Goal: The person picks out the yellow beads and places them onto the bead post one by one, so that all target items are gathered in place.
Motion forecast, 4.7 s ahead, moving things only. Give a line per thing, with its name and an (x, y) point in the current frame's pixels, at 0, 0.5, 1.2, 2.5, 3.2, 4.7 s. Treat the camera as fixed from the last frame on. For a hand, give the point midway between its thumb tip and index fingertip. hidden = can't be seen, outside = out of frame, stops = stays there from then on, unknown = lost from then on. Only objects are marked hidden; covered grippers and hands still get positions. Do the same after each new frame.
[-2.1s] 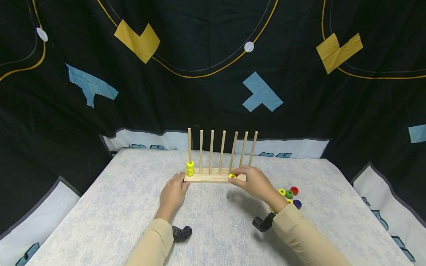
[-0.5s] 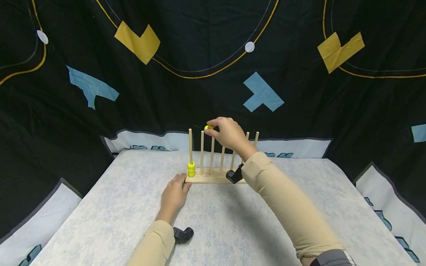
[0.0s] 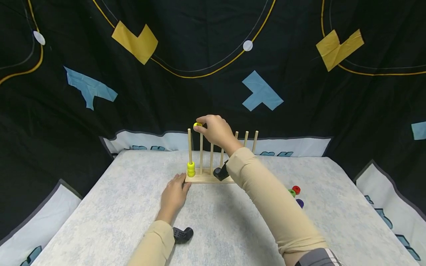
yellow bead: (198, 126) (189, 127) (189, 160) stops
right hand: (190, 125) (181, 126) (185, 131) (191, 159) (207, 182) (279, 190)

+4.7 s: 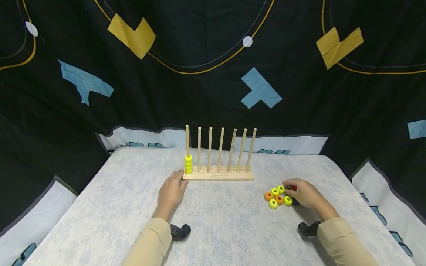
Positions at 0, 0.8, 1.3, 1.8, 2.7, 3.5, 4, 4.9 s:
yellow bead: (281, 190) (279, 188) (279, 187) (269, 178) (231, 173) (212, 150) (211, 131) (191, 122)
right hand: (277, 187) (271, 187) (271, 186) (263, 177) (224, 173) (205, 151) (204, 130) (184, 121)

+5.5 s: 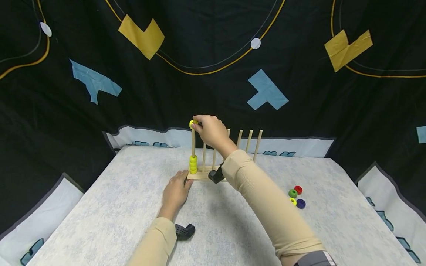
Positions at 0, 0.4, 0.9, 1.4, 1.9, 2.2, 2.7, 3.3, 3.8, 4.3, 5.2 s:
yellow bead: (194, 124) (193, 126) (194, 154) stops
right hand: (187, 123) (187, 125) (186, 125) (192, 138) (204, 156) (219, 158) (250, 159) (268, 173) (268, 185) (269, 189) (271, 192)

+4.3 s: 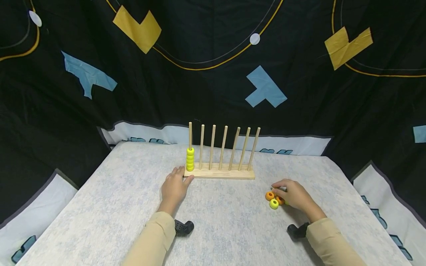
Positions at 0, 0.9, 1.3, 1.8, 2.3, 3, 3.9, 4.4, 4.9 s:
yellow bead: (274, 192) (275, 191) (275, 188) (262, 180) (241, 174) (225, 156) (214, 122) (197, 119) (190, 121)
right hand: (266, 187) (267, 190) (266, 186) (255, 178) (233, 173) (219, 155) (207, 120) (191, 119) (185, 120)

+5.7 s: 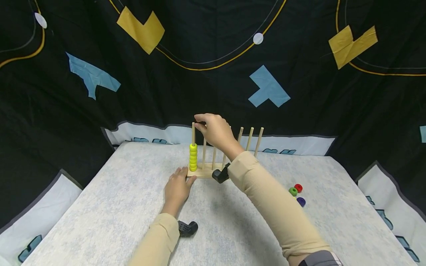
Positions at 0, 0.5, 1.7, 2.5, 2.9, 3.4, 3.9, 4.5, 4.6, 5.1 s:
yellow bead: (277, 205) (277, 205) (277, 205) (277, 205) (277, 205) (277, 204) (277, 204) (277, 205) (277, 203) (273, 193)
right hand: (189, 123) (191, 136) (243, 154) (272, 174) (270, 191) (269, 202) (268, 204) (267, 203) (268, 201) (264, 191)

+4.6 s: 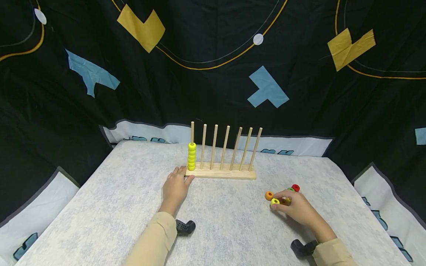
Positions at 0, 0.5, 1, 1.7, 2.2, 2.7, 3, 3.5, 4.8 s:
yellow bead: (275, 202) (271, 193) (259, 181) (240, 158) (233, 135) (223, 120) (211, 118) (195, 118) (193, 141)
right hand: (265, 201) (262, 191) (249, 181) (232, 157) (226, 134) (216, 118) (204, 116) (189, 117) (191, 133)

